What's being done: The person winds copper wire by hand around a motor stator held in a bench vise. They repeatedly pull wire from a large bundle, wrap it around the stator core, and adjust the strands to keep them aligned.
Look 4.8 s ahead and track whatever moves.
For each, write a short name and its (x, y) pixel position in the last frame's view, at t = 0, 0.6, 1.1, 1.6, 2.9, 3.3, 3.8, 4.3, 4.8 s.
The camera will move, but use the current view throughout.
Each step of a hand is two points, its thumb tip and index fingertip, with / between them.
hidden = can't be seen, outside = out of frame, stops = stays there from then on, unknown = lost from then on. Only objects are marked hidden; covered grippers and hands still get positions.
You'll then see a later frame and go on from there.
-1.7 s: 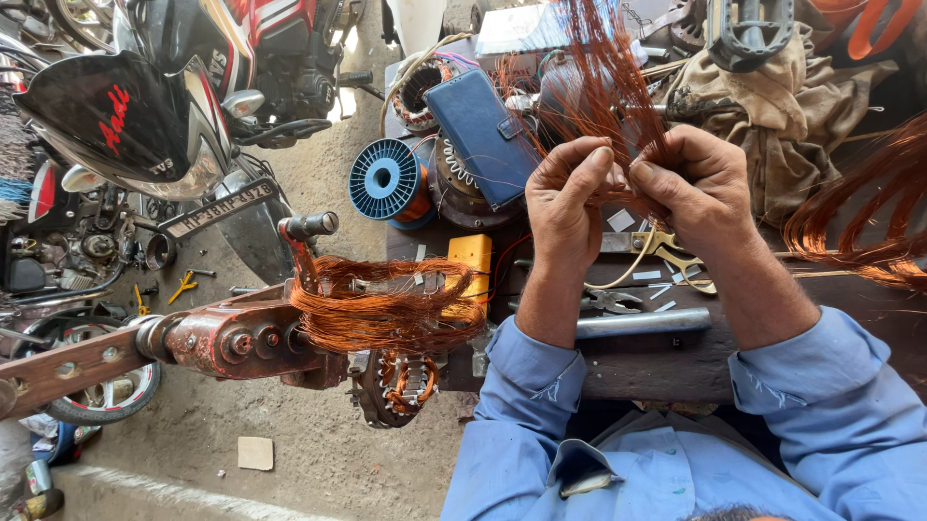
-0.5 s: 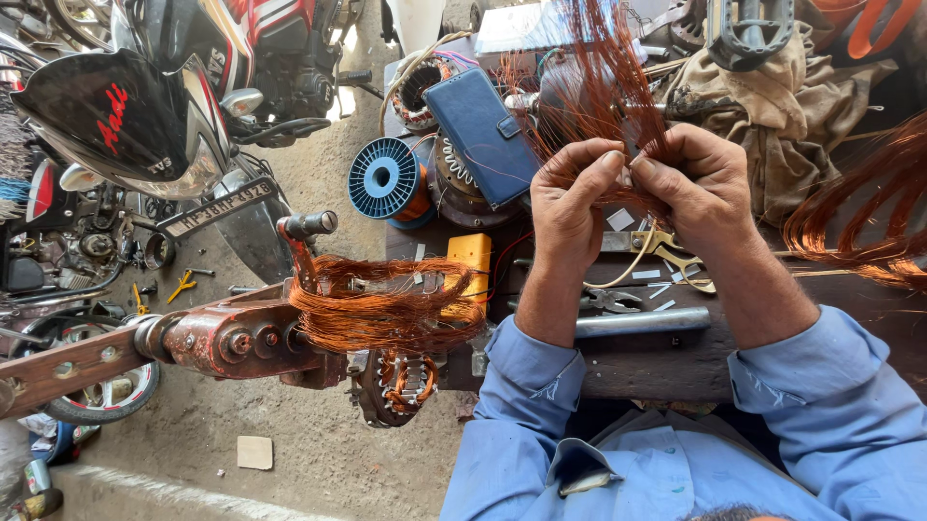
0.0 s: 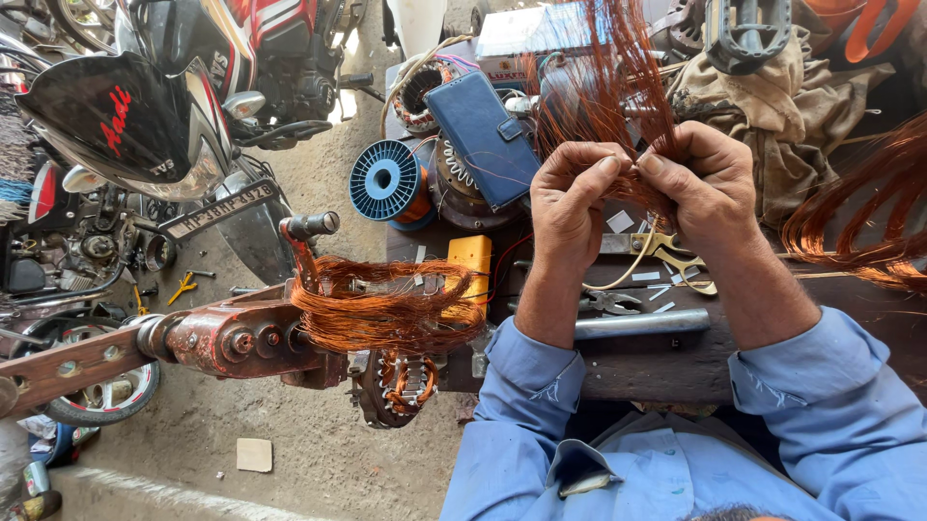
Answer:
loose copper wire coil bundle: (611, 104) (610, 106) (610, 106) (604, 108) (591, 109) stops
left hand: (606, 165)/(606, 161) (599, 157)/(606, 145) (590, 165)/(590, 146) (587, 167)/(585, 151) (569, 160)/(579, 158) (599, 162)/(602, 148) (589, 156)/(595, 152) stops
right hand: (654, 161)/(651, 156) (647, 166)/(644, 162) (645, 167)/(642, 161) (646, 171)/(641, 166) (649, 169)/(644, 171) (643, 173)/(638, 170) (653, 158)/(646, 163) stops

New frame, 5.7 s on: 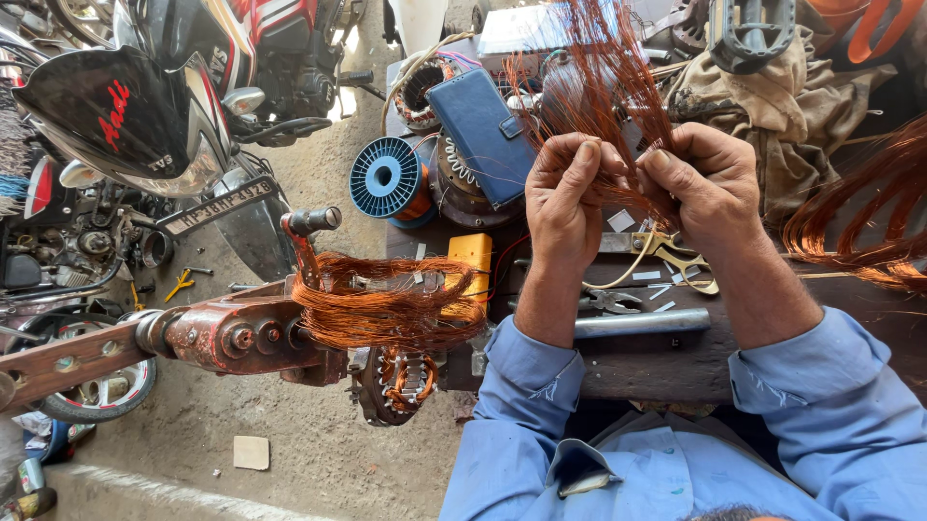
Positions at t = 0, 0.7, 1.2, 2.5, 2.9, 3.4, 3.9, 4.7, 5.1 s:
left hand: (583, 153)/(591, 149) (592, 156)/(600, 156) (625, 172)/(623, 148) (614, 165)/(608, 141) (621, 170)/(619, 142) (611, 167)/(612, 143) (606, 161)/(613, 149) (596, 157)/(604, 137) (590, 157)/(597, 144)
right hand: (657, 154)/(649, 159) (660, 155)/(652, 158) (661, 162)/(650, 160) (653, 167)/(646, 159) (650, 168)/(646, 160) (645, 174)/(643, 165) (656, 158)/(646, 158) stops

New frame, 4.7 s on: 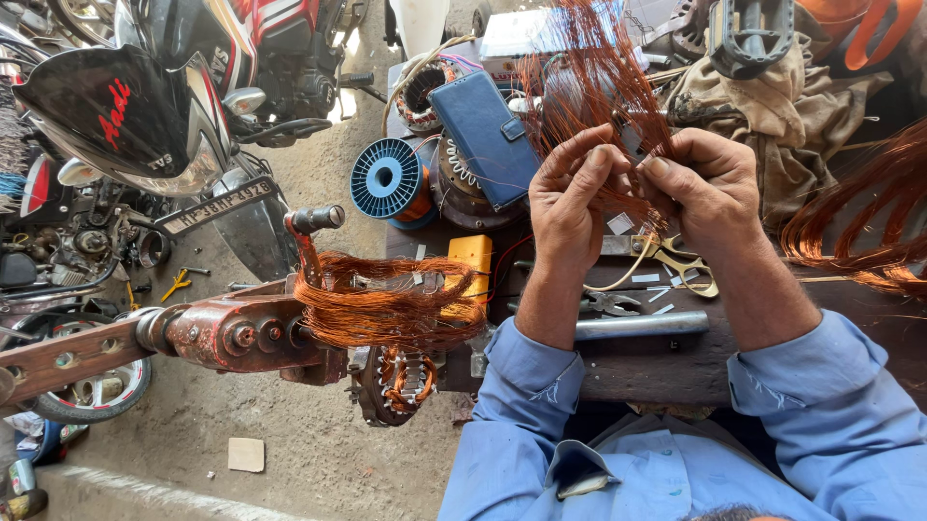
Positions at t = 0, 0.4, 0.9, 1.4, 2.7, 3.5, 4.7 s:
left hand: (597, 160)/(605, 141) (590, 160)/(598, 148) (587, 158)/(596, 157) (601, 162)/(592, 160) (619, 168)/(592, 134) (604, 159)/(612, 150) (613, 164)/(615, 155)

